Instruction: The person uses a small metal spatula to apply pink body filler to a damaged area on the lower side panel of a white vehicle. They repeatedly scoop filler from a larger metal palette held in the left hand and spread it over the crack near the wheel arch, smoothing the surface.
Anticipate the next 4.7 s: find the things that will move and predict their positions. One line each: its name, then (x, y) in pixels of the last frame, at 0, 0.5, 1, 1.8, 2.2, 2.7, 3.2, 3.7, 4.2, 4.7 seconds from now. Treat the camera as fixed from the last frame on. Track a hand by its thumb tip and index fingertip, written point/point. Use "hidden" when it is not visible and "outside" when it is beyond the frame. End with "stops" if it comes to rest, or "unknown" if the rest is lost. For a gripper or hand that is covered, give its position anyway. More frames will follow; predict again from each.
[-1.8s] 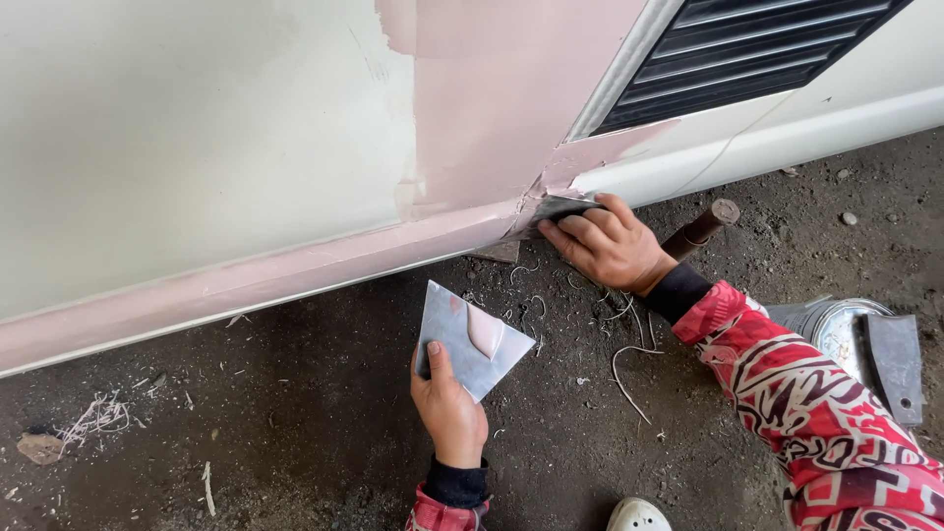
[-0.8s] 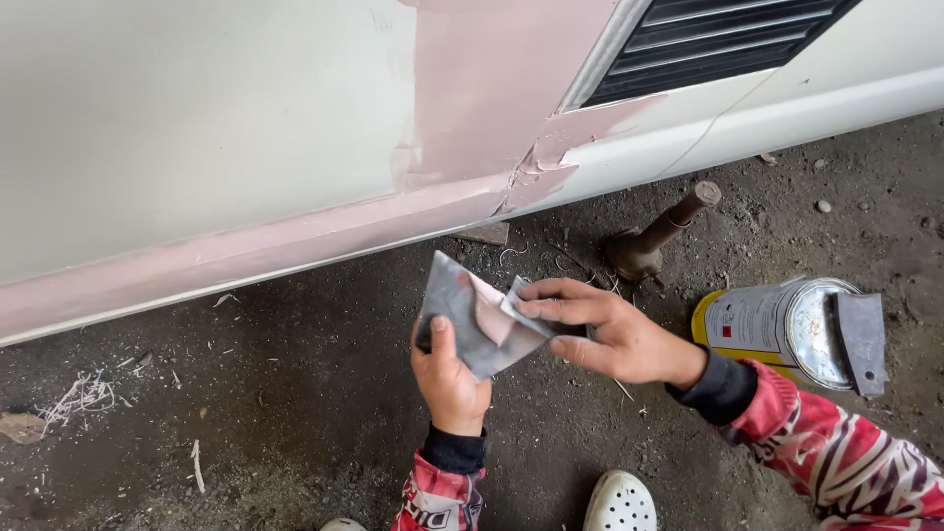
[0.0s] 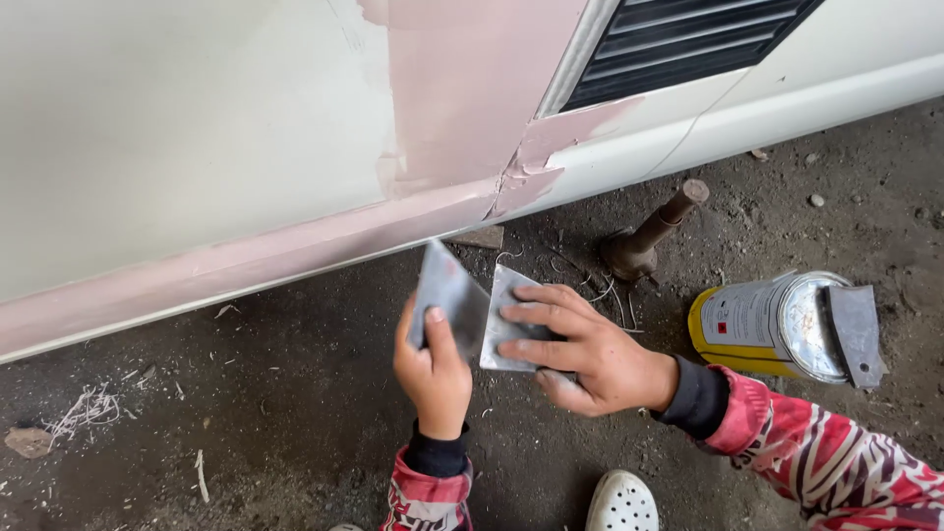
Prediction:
large metal palette with pink filler: (448, 299) (452, 315) (465, 305) (482, 300) (494, 305) (514, 292) (509, 298) (502, 298) (479, 304) (480, 309)
small metal spatula: (519, 322) (539, 303) (544, 287) (553, 287) (622, 229) (654, 128) (640, 133) (609, 190) (567, 263) (535, 323)
left hand: (432, 316)/(430, 293) (415, 308)/(428, 276) (445, 314)/(452, 294) (447, 296)/(453, 271) (454, 295)/(467, 262) (474, 282)/(486, 253) (472, 287)/(485, 261) (467, 285)/(478, 255) (436, 298)/(443, 263) (466, 322)/(454, 292)
right hand: (546, 379)/(502, 353) (558, 347)/(521, 314) (557, 346)/(530, 305) (594, 330)/(555, 289) (623, 290)/(606, 248) (634, 179)/(640, 132) (615, 178)/(627, 131) (615, 226)/(610, 187) (595, 311)/(559, 274) (563, 374)/(519, 345)

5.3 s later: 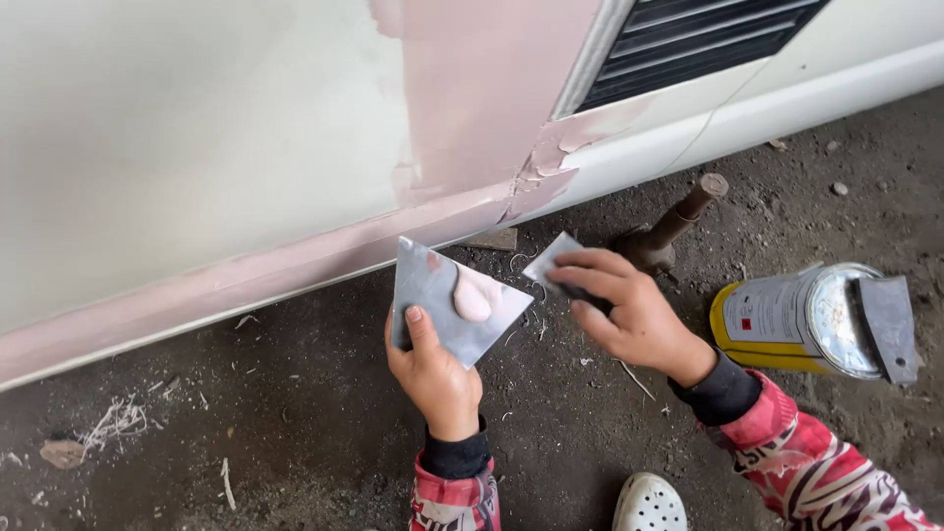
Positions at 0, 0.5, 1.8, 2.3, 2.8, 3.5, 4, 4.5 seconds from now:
large metal palette with pink filler: (450, 304) (426, 303) (370, 321) (377, 318) (381, 318) (377, 309) (466, 312) (474, 299)
small metal spatula: (565, 270) (505, 323) (498, 214) (501, 216) (495, 228) (505, 275) (532, 301) (558, 281)
left hand: (415, 305)/(423, 275) (394, 329)/(388, 290) (325, 357)/(321, 315) (332, 353)/(331, 313) (335, 352)/(333, 310) (340, 319)/(328, 274) (435, 310)/(440, 272) (451, 321)/(444, 289)
right hand: (579, 313)/(550, 281) (525, 379)/(505, 335) (469, 245)/(482, 217) (476, 249)/(490, 219) (472, 265)/(486, 235) (505, 322)/(509, 266) (563, 354)/(518, 311) (571, 344)/(544, 300)

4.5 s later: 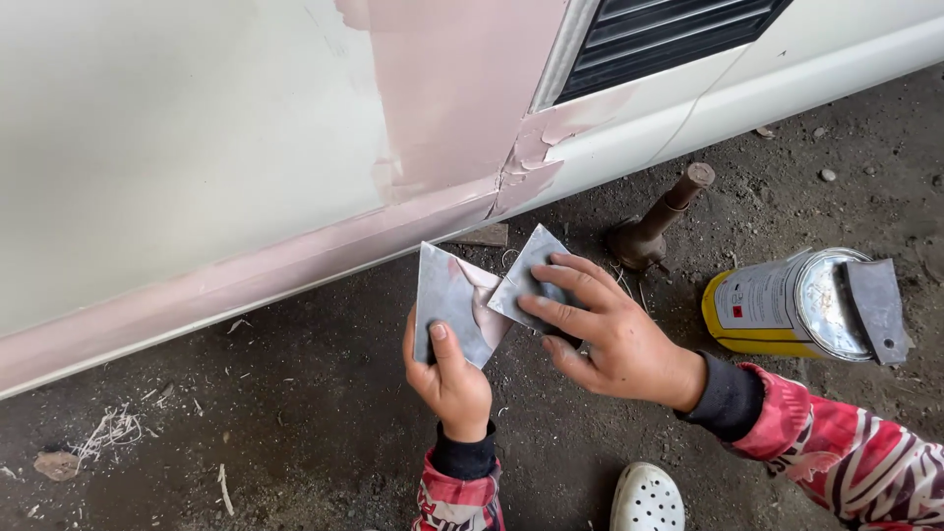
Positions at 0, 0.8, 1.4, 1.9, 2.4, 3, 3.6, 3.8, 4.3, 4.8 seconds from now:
large metal palette with pink filler: (456, 302) (427, 300) (461, 298) stops
small metal spatula: (535, 282) (571, 229) (580, 165) (583, 133) (568, 150) (561, 169) (561, 175) (556, 173) (552, 180) (549, 194)
left hand: (433, 325)/(427, 294) (401, 323)/(389, 300) (424, 306)/(424, 285) (426, 308)/(427, 288) (426, 309)/(426, 292) (430, 310)/(429, 291) (432, 309)/(432, 291) (433, 310)/(431, 293) (433, 309)/(434, 291) (430, 309)/(426, 292)
right hand: (551, 344)/(522, 301) (605, 245)/(570, 219) (550, 215)/(563, 179) (539, 184)/(552, 149) (528, 194)/(545, 163) (529, 212)/(540, 182) (536, 219)/(542, 190) (530, 216)/(538, 186) (529, 224)/(533, 193) (526, 233)/(533, 204)

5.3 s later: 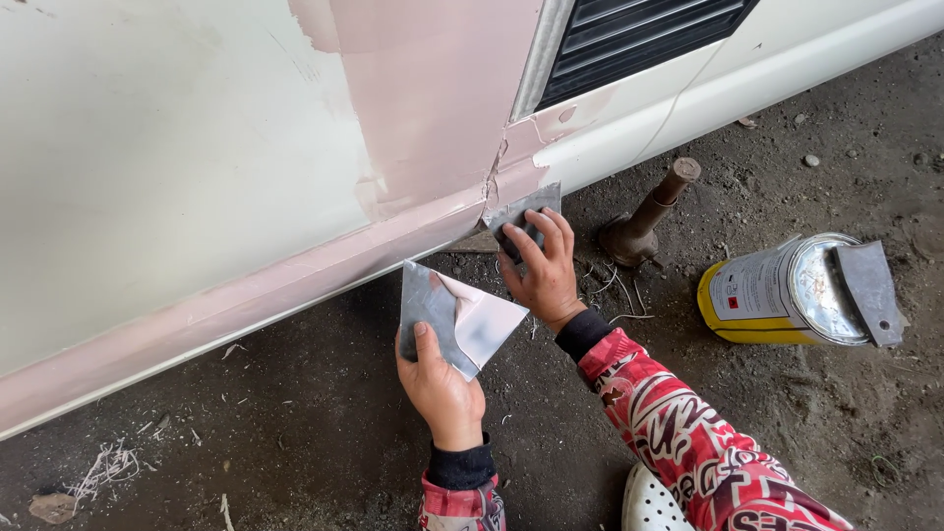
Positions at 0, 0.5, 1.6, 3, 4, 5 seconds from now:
large metal palette with pink filler: (454, 317) (436, 317) (438, 320) (368, 336) (399, 327) (406, 326)
small metal spatula: (525, 220) (512, 249) (495, 326) (527, 256) (528, 187) (522, 215)
left hand: (418, 326)/(414, 310) (403, 326)/(399, 310) (425, 340)/(411, 316) (345, 361)/(330, 342) (371, 346)/(361, 326) (380, 344)/(370, 323)
right hand: (504, 257)/(508, 228) (506, 286)/(503, 253) (523, 388)/(475, 366) (550, 277)/(533, 250) (512, 226)/(525, 187) (498, 241)/(517, 214)

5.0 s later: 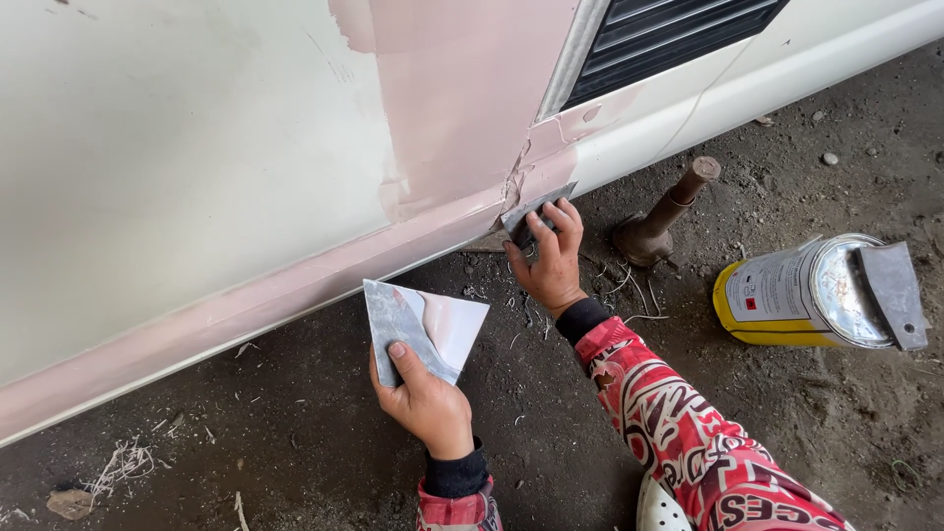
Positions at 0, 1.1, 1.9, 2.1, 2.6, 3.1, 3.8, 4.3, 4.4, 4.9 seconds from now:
large metal palette with pink filler: (420, 329) (451, 326) (441, 324) (451, 334) (437, 329) (382, 344) (409, 338) (420, 335) stops
small metal spatula: (537, 217) (539, 279) (500, 343) (521, 321) (511, 323) (550, 265) (577, 144) (574, 151) (572, 151) (564, 165)
left hand: (394, 348)/(383, 326) (419, 340)/(423, 310) (422, 341)/(418, 317) (413, 336)/(416, 299) (423, 347)/(413, 322) (359, 365)/(342, 340) (380, 359)/(369, 331) (393, 356)/(382, 331) stops
right hand: (512, 242)/(532, 215) (560, 339)/(524, 303) (541, 400)/(495, 379) (557, 366)/(513, 337) (543, 382)/(495, 354) (579, 281)/(553, 256) (540, 202)/(556, 162) (528, 202)/(548, 162) (526, 203)/(546, 163) (523, 212)/(540, 177)

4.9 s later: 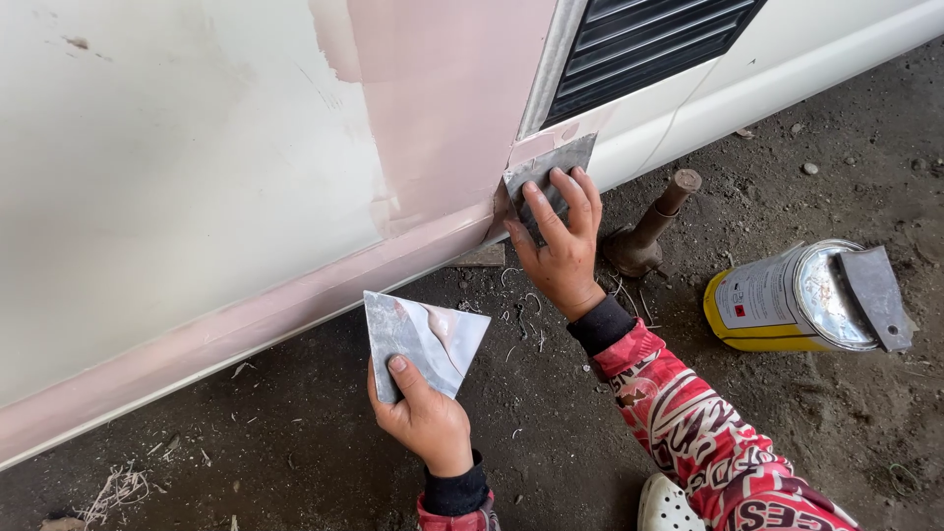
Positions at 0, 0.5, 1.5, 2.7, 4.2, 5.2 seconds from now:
large metal palette with pink filler: (420, 341) (424, 340) (428, 337) (431, 334) (432, 340) (350, 353)
small metal spatula: (550, 176) (542, 191) (536, 210) (513, 247) (489, 337) (499, 333)
left hand: (393, 360)/(385, 337) (398, 358)/(388, 335) (403, 356)/(392, 335) (407, 351)/(399, 330) (409, 341)/(414, 310) (335, 387)/(313, 369)
right hand: (514, 222)/(528, 188) (513, 236)/(523, 202) (517, 256)/(521, 224) (501, 282)/(500, 250) (528, 388)/(484, 360) (526, 340)/(488, 321)

